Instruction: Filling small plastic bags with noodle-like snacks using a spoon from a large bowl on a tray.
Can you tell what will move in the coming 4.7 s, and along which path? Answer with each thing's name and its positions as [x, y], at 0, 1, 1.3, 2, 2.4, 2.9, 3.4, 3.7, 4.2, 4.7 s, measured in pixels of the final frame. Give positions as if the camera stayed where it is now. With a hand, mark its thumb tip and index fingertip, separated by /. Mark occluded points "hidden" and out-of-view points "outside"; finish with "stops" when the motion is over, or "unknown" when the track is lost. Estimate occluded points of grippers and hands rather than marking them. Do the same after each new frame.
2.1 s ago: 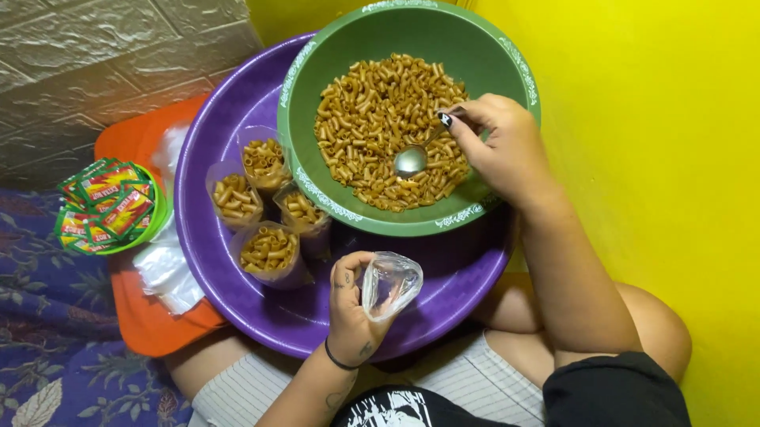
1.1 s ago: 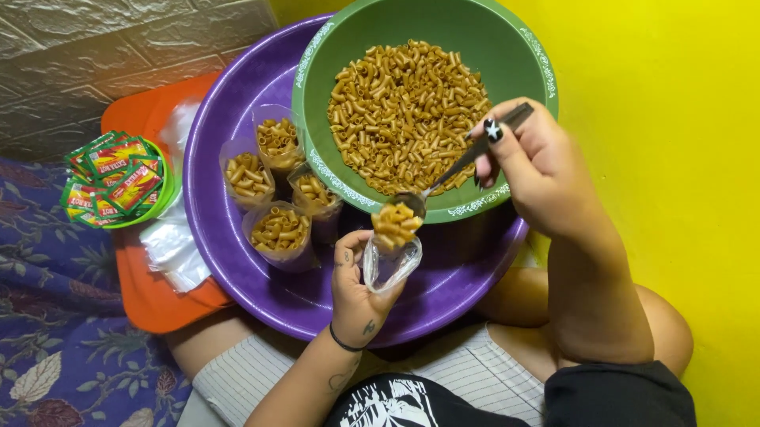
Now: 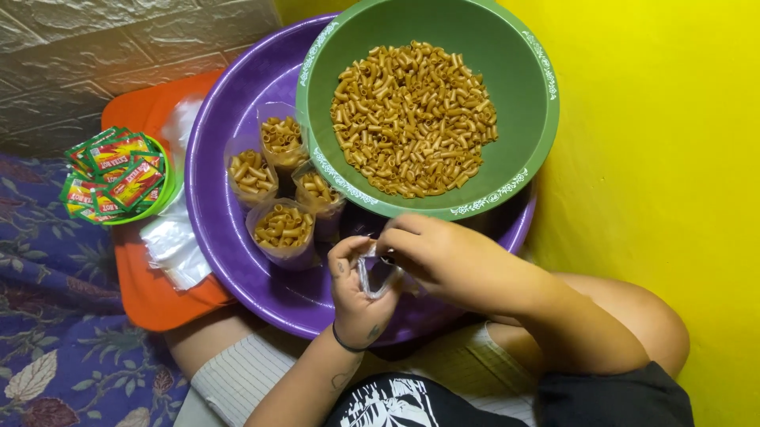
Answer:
metal spoon: [385, 259] [391, 248] [444, 219] [440, 150] [455, 137] [459, 188] [390, 253] [400, 250] [399, 257] [454, 207]
small clear plastic bag: [379, 273] [380, 256] [386, 255] [390, 253] [391, 248] [391, 242] [390, 246] [393, 246] [384, 257] [395, 246]
left hand: [398, 276]/[363, 241] [359, 257]/[386, 242] [353, 245]/[378, 233] [351, 242]/[379, 247] [350, 240]/[380, 244] [358, 246]/[387, 230] [351, 241]/[385, 231] [353, 242]/[386, 232] [353, 240]/[388, 236] [358, 242]/[394, 232]
right hand: [406, 280]/[386, 254] [417, 278]/[399, 269] [491, 229]/[481, 201] [465, 133]/[452, 132] [494, 114]/[477, 114] [494, 170]/[482, 162] [426, 289]/[391, 268] [431, 290]/[395, 269] [445, 279]/[408, 258] [501, 220]/[474, 194]

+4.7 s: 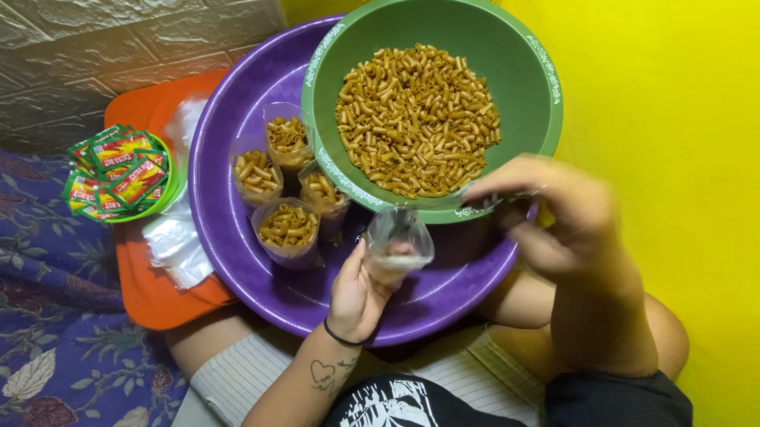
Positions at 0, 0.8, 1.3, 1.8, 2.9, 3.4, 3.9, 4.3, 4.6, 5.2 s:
metal spoon: [457, 206] [457, 145] [468, 175] [396, 250] [404, 263] [398, 261] [401, 264] [403, 249] [403, 255] [406, 258]
small clear plastic bag: [395, 246] [387, 242] [388, 237] [379, 244] [379, 252] [384, 251] stops
left hand: [359, 241]/[396, 232] [350, 237]/[378, 231] [357, 243]/[388, 229] [354, 238]/[382, 231] [359, 246]/[397, 233] [359, 239]/[400, 232] [355, 240]/[387, 233] stops
right hand: [504, 220]/[478, 194] [491, 119]/[482, 115] [499, 156]/[493, 148] [422, 286]/[396, 265] [435, 296]/[404, 273] [430, 293]/[399, 274] [436, 296]/[400, 277] [432, 277]/[402, 260] [439, 278]/[407, 259] [434, 290]/[407, 264]

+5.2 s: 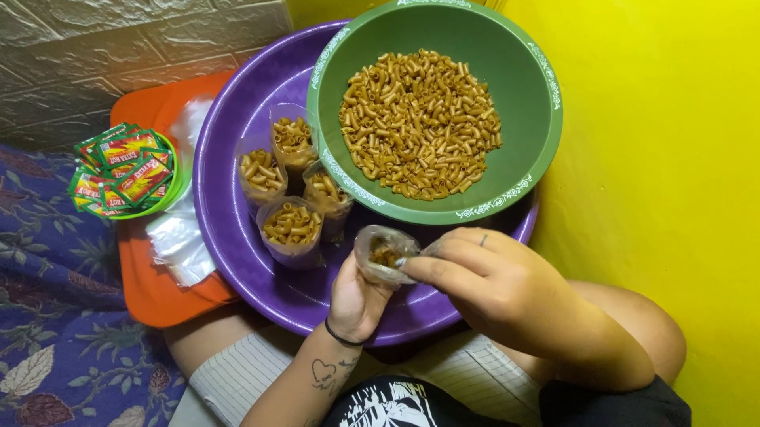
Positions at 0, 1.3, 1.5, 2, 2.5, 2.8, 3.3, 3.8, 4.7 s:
metal spoon: [406, 259] [448, 157] [457, 151] [465, 206] [406, 246] [421, 238] [411, 256] [407, 253] [363, 251]
small clear plastic bag: [385, 256] [384, 256] [382, 254] [384, 247] [389, 260] [395, 258] [392, 262] [397, 272] [392, 276]
left hand: [362, 247]/[388, 240] [359, 241]/[382, 244] [356, 242]/[379, 245] [354, 242]/[386, 231] [365, 252]/[394, 243] [359, 256]/[393, 237] [402, 274]/[382, 255] [369, 262]/[375, 257] [363, 261]/[367, 259]
right hand: [433, 290]/[407, 264] [479, 137]/[468, 133] [495, 127]/[486, 122] [511, 226]/[494, 204] [419, 261]/[402, 246] [428, 252]/[417, 242] [424, 256]/[411, 252] [417, 261]/[414, 259] [402, 271]/[406, 240]

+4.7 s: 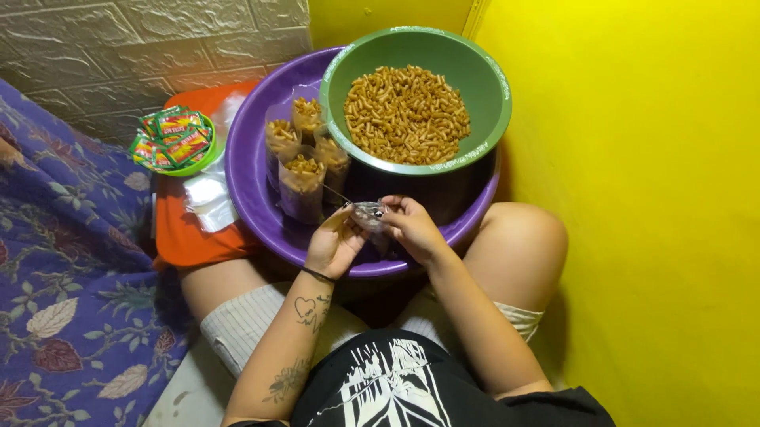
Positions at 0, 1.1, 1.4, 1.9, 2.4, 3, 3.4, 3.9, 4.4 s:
metal spoon: [349, 203] [374, 217] [378, 206] [379, 197] [425, 187] [411, 142] [413, 148] [399, 129] [416, 130]
small clear plastic bag: [370, 222] [366, 219] [365, 211] [367, 202] [370, 203] [366, 208] stops
left hand: [349, 207]/[352, 205] [361, 217]/[357, 209] [356, 218]/[351, 202] [356, 214]/[366, 189] [354, 212]/[360, 189] stops
right hand: [379, 218]/[382, 198] [378, 226]/[370, 222] [380, 216]/[375, 205] [380, 205]/[374, 195] [420, 201]/[412, 180] [418, 135]/[412, 138] [418, 148]/[409, 146] [405, 126]/[401, 126] [419, 122]/[414, 123]

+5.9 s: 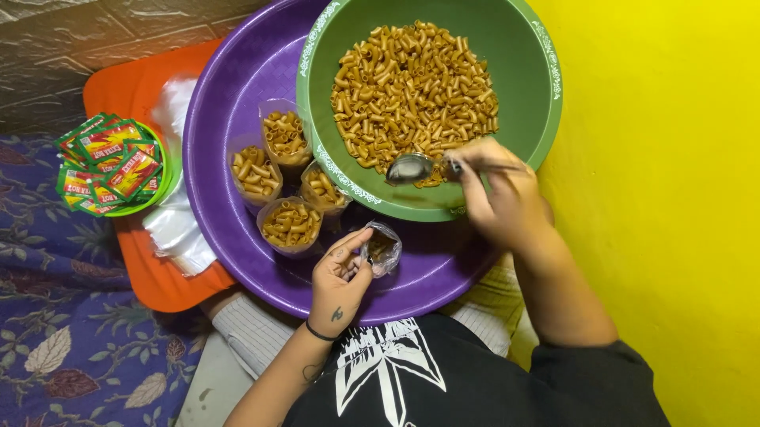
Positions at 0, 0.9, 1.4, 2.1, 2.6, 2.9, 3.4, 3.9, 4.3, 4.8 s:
metal spoon: [451, 167] [450, 173] [438, 137] [425, 145] [423, 137] [424, 141] [418, 141] [429, 139] [449, 147] [381, 256]
right hand: [457, 163]/[449, 161] [451, 168]/[441, 170] [447, 134]/[438, 136] [432, 145]/[426, 140] [429, 136]/[422, 133] [429, 132]/[419, 132] [425, 135]/[416, 136] [435, 137]/[430, 134] [453, 139]/[446, 137] [396, 261]/[383, 261]

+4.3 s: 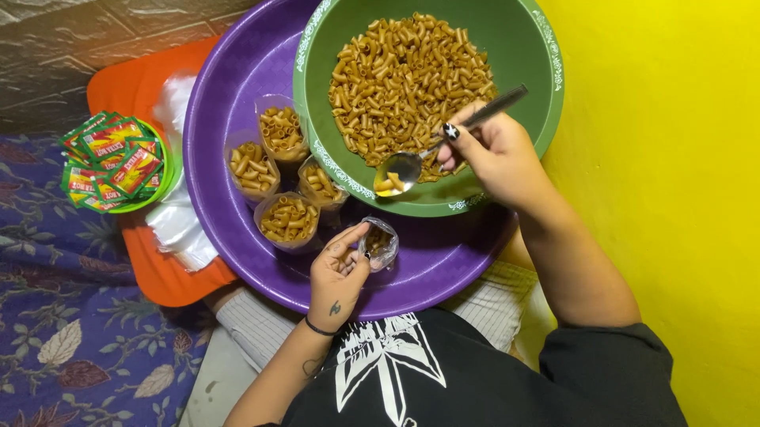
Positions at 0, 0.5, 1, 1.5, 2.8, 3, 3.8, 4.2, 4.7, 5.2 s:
metal spoon: [448, 139] [380, 250] [395, 267] [410, 258] [440, 125] [430, 129] [428, 137] [443, 130] [434, 144] [416, 227]
left hand: [366, 260]/[366, 224] [368, 261]/[366, 224] [364, 245]/[373, 240] [352, 256]/[371, 229] [364, 257]/[374, 224] [366, 258]/[373, 226] [367, 259]/[373, 225] [367, 258]/[373, 224] [366, 259]/[371, 224] [367, 257]/[371, 231]
right hand: [452, 131]/[444, 129] [395, 255]/[382, 255] [403, 271]/[402, 274] [415, 266]/[406, 264] [451, 121]/[440, 120] [445, 122]/[432, 121] [441, 133]/[432, 132] [453, 118]/[443, 118] [448, 133]/[435, 132] [421, 224]/[409, 218]

